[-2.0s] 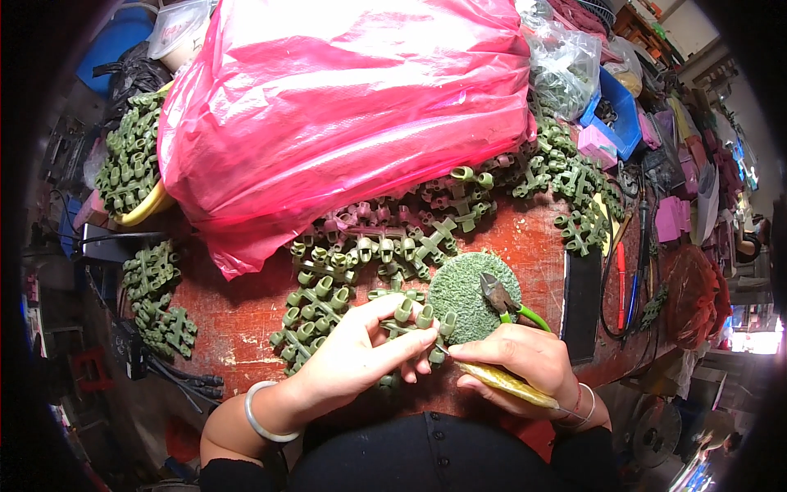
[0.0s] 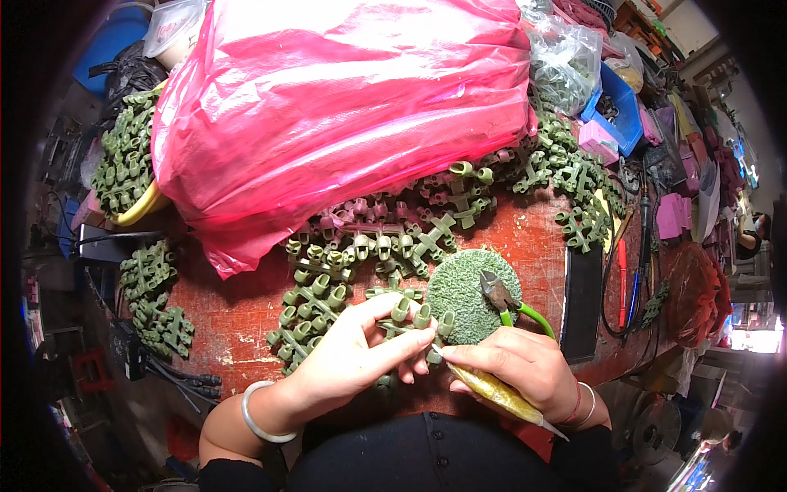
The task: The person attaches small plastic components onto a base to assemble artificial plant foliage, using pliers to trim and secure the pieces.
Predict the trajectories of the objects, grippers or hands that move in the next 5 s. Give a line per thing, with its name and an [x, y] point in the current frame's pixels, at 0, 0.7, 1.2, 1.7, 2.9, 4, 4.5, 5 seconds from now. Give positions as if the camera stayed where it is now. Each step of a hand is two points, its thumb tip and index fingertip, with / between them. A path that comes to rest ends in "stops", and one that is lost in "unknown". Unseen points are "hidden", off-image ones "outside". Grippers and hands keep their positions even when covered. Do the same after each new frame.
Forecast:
yellow-handled craft knife: [502, 394] [492, 392] [495, 394] [534, 383] [553, 354] [475, 370] [470, 368] [469, 363]
green plastic branched sprig: [416, 325] [416, 324] [416, 324] [414, 317] [428, 343] [404, 328] [386, 351] [388, 350]
left hand: [432, 333]/[431, 328] [430, 331]/[430, 327] [430, 333]/[430, 328] [429, 325]/[431, 317] [440, 356]/[450, 340] [392, 293]/[419, 309] [393, 287]/[393, 328] [404, 298]/[402, 321]
right hand: [458, 390]/[450, 350] [456, 388]/[446, 345] [452, 394]/[448, 346] [482, 381]/[482, 363] [493, 347]/[499, 322] [467, 369]/[452, 344] [469, 363]/[453, 340] [469, 357]/[452, 333]

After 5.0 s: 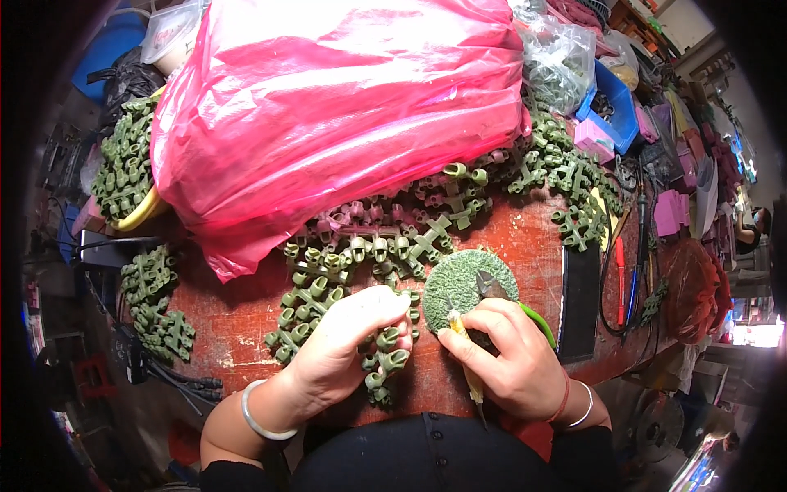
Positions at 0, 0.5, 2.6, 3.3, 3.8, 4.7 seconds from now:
yellow-handled craft knife: [467, 363] [466, 363] [462, 361] [465, 354] [485, 354] [506, 346]
green plastic branched sprig: [386, 351] [388, 350] [389, 350] hidden hidden [404, 382]
green plastic branched sprig: [395, 294] [395, 294] [395, 294] [395, 294] [400, 313] [446, 326]
left hand: [401, 298]/[400, 322] [401, 300]/[401, 318] [398, 301]/[396, 320] [424, 363]/[415, 322] [407, 337]/[400, 281] [436, 333]/[436, 310]
right hand: [468, 357]/[450, 333] [468, 356]/[450, 332] [467, 358]/[449, 334] [467, 352]/[451, 323] [475, 346]/[458, 320] [471, 344]/[473, 313]

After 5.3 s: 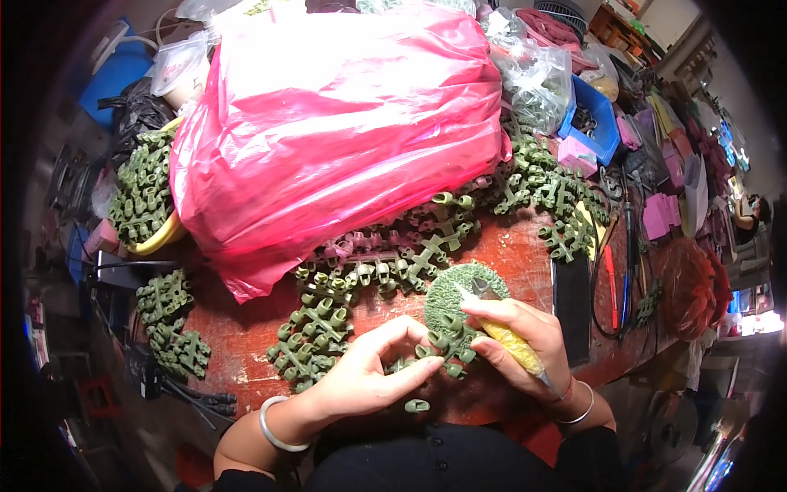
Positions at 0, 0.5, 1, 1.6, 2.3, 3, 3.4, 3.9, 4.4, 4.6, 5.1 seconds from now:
yellow-handled craft knife: [510, 342] [540, 342] [523, 357] [428, 396] [459, 363] [468, 328] [488, 379] [501, 357] [467, 351] [475, 351] [487, 337]
green plastic branched sprig: [450, 342] [424, 320] [420, 319] [286, 285] [354, 358] [423, 351] [391, 311] [393, 314] [396, 305] [405, 320] [384, 333]
left hand: [438, 366]/[433, 350] [413, 336]/[403, 326] [414, 336]/[408, 324] [246, 287]/[288, 217] [368, 382]/[331, 336] [418, 362]/[416, 373] [378, 317]/[399, 318] [370, 317]/[392, 326] [391, 326]/[407, 305] [401, 346]/[412, 315] [414, 349]/[430, 318]
right hand: [470, 343]/[469, 304] [497, 323]/[503, 289] [473, 355]/[481, 316] [434, 409]/[400, 404] [442, 363]/[428, 348] [426, 322]/[412, 289] [430, 375]/[423, 349] [442, 361]/[437, 330] [422, 360]/[424, 326] [428, 350]/[432, 333] [451, 339]/[447, 305]

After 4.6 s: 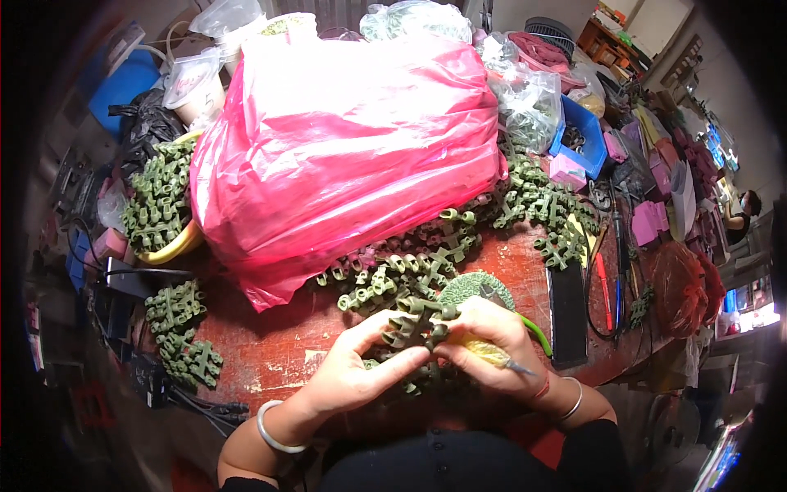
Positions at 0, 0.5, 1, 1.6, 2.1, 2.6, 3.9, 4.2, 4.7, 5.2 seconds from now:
yellow-handled craft knife: [483, 351] [495, 335] [502, 355] [510, 346] [497, 353] [498, 361] [637, 244] [579, 311] [557, 326] hidden
green plastic branched sprig: [418, 325] [398, 338] [398, 343] [392, 331] [401, 327] [406, 333] [407, 322] [396, 331] [401, 336] [395, 339]
black soldering iron: [617, 230] [617, 230] [617, 230] [617, 230] [617, 230] [617, 230] [631, 222] [551, 312] [519, 319] hidden
left hand: [415, 348]/[425, 319] [427, 351]/[440, 322] [415, 349]/[427, 313] [414, 342]/[432, 311] [407, 335]/[435, 316] [400, 331]/[432, 316] [396, 323]/[419, 317] [377, 313]/[415, 320] [372, 301]/[412, 310] [377, 299]/[416, 320]
right hand: [440, 351]/[443, 335] [462, 339]/[458, 307] [453, 357]/[450, 330] [462, 350]/[460, 324] [454, 347]/[448, 321] [454, 348]/[446, 323] [627, 229]/[638, 230] [548, 320]/[560, 301] [527, 330]/[537, 311] unknown

